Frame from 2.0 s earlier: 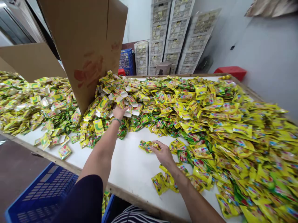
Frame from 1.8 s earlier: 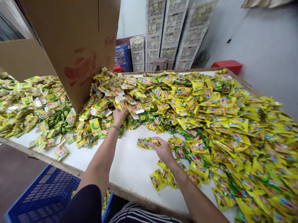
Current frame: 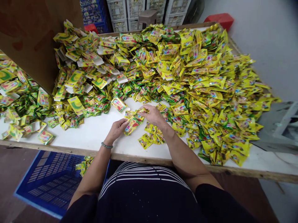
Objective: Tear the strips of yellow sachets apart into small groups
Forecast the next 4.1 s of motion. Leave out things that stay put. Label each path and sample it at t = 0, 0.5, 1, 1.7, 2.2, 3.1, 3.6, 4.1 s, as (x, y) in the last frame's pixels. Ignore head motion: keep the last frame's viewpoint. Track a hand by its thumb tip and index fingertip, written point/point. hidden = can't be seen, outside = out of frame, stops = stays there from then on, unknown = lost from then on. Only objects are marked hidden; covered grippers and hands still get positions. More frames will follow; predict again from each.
bunch of yellow sachets: (140, 113) (138, 113) (136, 114) (137, 116) (133, 118) hidden hidden hidden
left hand: (129, 122)/(131, 123) (134, 120)/(135, 118) (130, 119)/(133, 119) (136, 127)/(135, 121) (133, 123)/(133, 118) (129, 119)/(126, 114) stops
right hand: (138, 113)/(138, 112) (135, 112)/(137, 111) (133, 112)/(138, 112) (134, 116)/(136, 114) (134, 117)/(133, 115) (129, 118)/(127, 115) (129, 119)/(128, 115) (129, 117)/(129, 117)

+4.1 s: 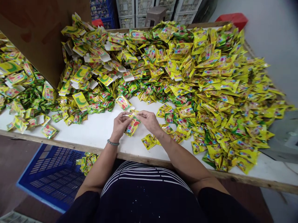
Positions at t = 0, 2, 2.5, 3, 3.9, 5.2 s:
small yellow-green carton: (123, 103) (123, 103) (123, 103) (123, 103) (120, 113) (135, 124)
right hand: (134, 116)/(134, 116) (139, 113)/(140, 108) (138, 115)/(138, 112) (134, 118)/(135, 114) (143, 108)/(144, 105) (137, 113)/(137, 111)

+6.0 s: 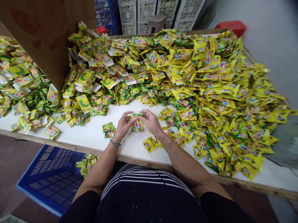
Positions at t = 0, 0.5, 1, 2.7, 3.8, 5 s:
small yellow-green carton: (84, 103) (84, 103) (84, 103) (84, 103) (119, 112) (127, 140)
left hand: (136, 119)/(133, 113) (135, 119)/(129, 114) (137, 121)/(135, 116) (86, 111)/(76, 107) (119, 116)/(119, 113) (128, 135)/(126, 134)
right hand: (138, 118)/(139, 114) (138, 118)/(137, 119) (139, 117)/(140, 119) (142, 148)/(139, 136) (135, 125)/(136, 121) (147, 126)/(148, 123)

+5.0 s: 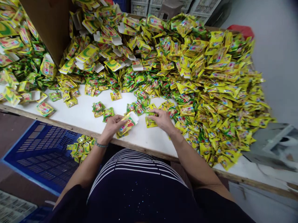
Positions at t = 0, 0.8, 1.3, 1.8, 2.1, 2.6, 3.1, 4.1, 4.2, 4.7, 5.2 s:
small yellow-green carton: (127, 125) (130, 127) (129, 125) (131, 127) (132, 126) (134, 126) (135, 127) (131, 125) (133, 125) (131, 126) hidden
small yellow sachet: (151, 111) (137, 117) hidden hidden hidden hidden hidden hidden hidden hidden hidden
small yellow sachet: hidden hidden (152, 109) (143, 116) (141, 117) (141, 116) hidden hidden hidden hidden hidden
left hand: (129, 120)/(126, 120) (135, 124)/(131, 120) (132, 121)/(129, 118) (135, 122)/(132, 118) (135, 122)/(133, 118) (139, 123)/(136, 117) (140, 124)/(136, 118) (133, 119)/(126, 115) (134, 119)/(128, 115) (132, 118)/(126, 115) (90, 136)/(85, 133)
right hand: (147, 115)/(149, 113) (135, 120)/(132, 115) (150, 111)/(151, 101) (139, 116)/(140, 114) (140, 119)/(141, 118) (142, 117)/(141, 109) (142, 119)/(137, 108) (135, 117)/(131, 113) (136, 116)/(134, 113) (136, 121)/(131, 113) (128, 122)/(124, 117)

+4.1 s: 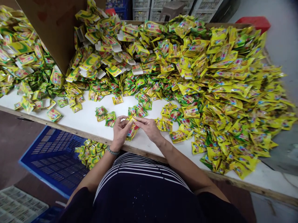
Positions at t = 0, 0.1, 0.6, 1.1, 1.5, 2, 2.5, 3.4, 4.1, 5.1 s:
small yellow-green carton: hidden hidden hidden hidden hidden hidden hidden hidden (135, 95) (146, 116)
bunch of yellow sachets: hidden hidden hidden (128, 124) (132, 128) (146, 117) (150, 112) (158, 109) (155, 108) (157, 105)
left hand: (133, 122)/(127, 118) (135, 123)/(129, 118) (132, 122)/(127, 119) (92, 140)/(88, 137) (127, 119)/(122, 120) (134, 116)/(130, 117) (133, 110)/(131, 108) (130, 91)/(128, 85) (134, 88)/(133, 87) (151, 115)/(149, 110)
right hand: (135, 121)/(132, 117) (136, 120)/(134, 117) (136, 125)/(131, 117) (129, 126)/(125, 121) (131, 135)/(128, 129) (146, 119)/(145, 114) (145, 113)/(146, 112) (156, 106)/(157, 105) (150, 107)/(151, 109) (153, 104)/(156, 106)

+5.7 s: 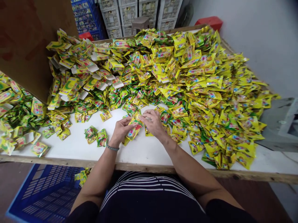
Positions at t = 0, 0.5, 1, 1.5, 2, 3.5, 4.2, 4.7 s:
bunch of yellow sachets: hidden hidden hidden hidden hidden (143, 118) (138, 126) (136, 128)
small green sachet: hidden hidden hidden hidden hidden (128, 120) (132, 129) hidden
left hand: (137, 125)/(135, 119) (132, 120)/(126, 113) (131, 121)/(125, 116) (133, 124)/(129, 118) (131, 124)/(128, 117) (131, 121)/(125, 119) (135, 127)/(131, 124) (135, 128)/(131, 133)
right hand: (138, 117)/(138, 119) (137, 118)/(135, 116) (134, 121)/(131, 119) (136, 121)/(135, 121) (133, 126)/(128, 120) (139, 120)/(140, 117) (135, 125)/(135, 122) (133, 126)/(135, 123)

